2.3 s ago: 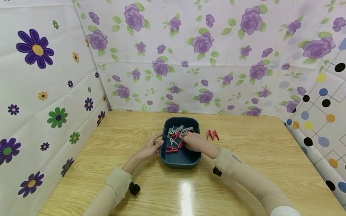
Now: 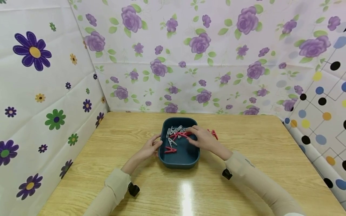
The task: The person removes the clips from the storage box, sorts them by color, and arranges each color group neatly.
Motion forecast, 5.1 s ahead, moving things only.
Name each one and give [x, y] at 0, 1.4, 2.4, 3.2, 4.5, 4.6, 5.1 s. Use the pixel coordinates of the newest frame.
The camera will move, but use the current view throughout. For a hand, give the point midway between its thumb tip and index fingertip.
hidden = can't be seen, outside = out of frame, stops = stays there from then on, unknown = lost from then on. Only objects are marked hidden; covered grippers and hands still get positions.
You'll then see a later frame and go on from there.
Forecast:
red clothespin: [182, 134] [191, 132] [198, 130] [207, 130] [223, 133] stops
right hand: [184, 135] [192, 133] [198, 131] [206, 130] [220, 135] [220, 135] [220, 138]

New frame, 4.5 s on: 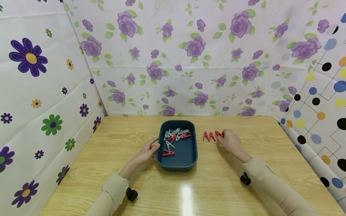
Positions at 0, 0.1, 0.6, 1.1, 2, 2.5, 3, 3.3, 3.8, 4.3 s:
right hand: [217, 136] [218, 137] [217, 139] [219, 139] [214, 133] [208, 131] [202, 130] [200, 130] [196, 130] [191, 131]

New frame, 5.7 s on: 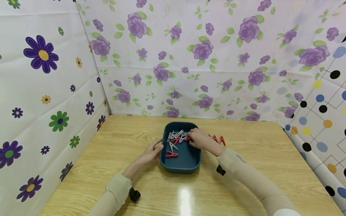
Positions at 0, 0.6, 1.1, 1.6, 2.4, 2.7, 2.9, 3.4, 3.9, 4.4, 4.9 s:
red clothespin: [188, 138] [188, 139] [188, 143] [186, 141] [186, 135] [189, 135] [190, 133] [196, 130] [202, 130] [207, 132] [212, 134]
right hand: [186, 138] [187, 137] [189, 142] [186, 140] [186, 136] [189, 135] [189, 134] [196, 131] [201, 131] [206, 134] [210, 137]

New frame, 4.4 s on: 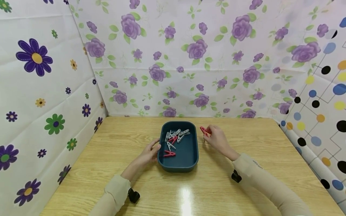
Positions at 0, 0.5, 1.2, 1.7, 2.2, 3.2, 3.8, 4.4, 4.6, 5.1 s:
red clothespin: [204, 130] [209, 132] [215, 135] [220, 134] [225, 136] stops
right hand: [202, 133] [207, 135] [212, 138] [216, 138] [221, 139] [226, 140] [225, 139] [214, 133] [210, 132] [200, 133]

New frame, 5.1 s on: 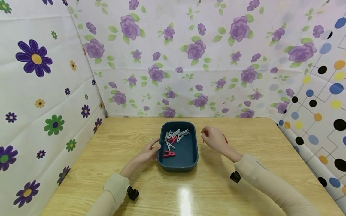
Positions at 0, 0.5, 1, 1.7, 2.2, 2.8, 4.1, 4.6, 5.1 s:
red clothespin: [170, 154] [170, 154] [170, 154] [170, 154] [170, 154] [169, 154] [170, 158] [172, 155] [174, 147]
right hand: [199, 133] [192, 132] [184, 135] [179, 141] [174, 148] [170, 154] [171, 157] [173, 153] [175, 148]

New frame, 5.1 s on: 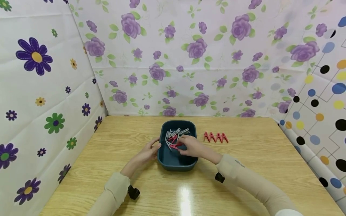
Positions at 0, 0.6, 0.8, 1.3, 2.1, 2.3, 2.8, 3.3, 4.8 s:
red clothespin: [175, 146] [178, 140] [179, 138] [183, 138] [189, 136] [190, 135] [194, 134] [197, 133] [210, 136]
right hand: [176, 147] [179, 141] [181, 140] [184, 140] [188, 138] [189, 137] [193, 136] [196, 135] [208, 137]

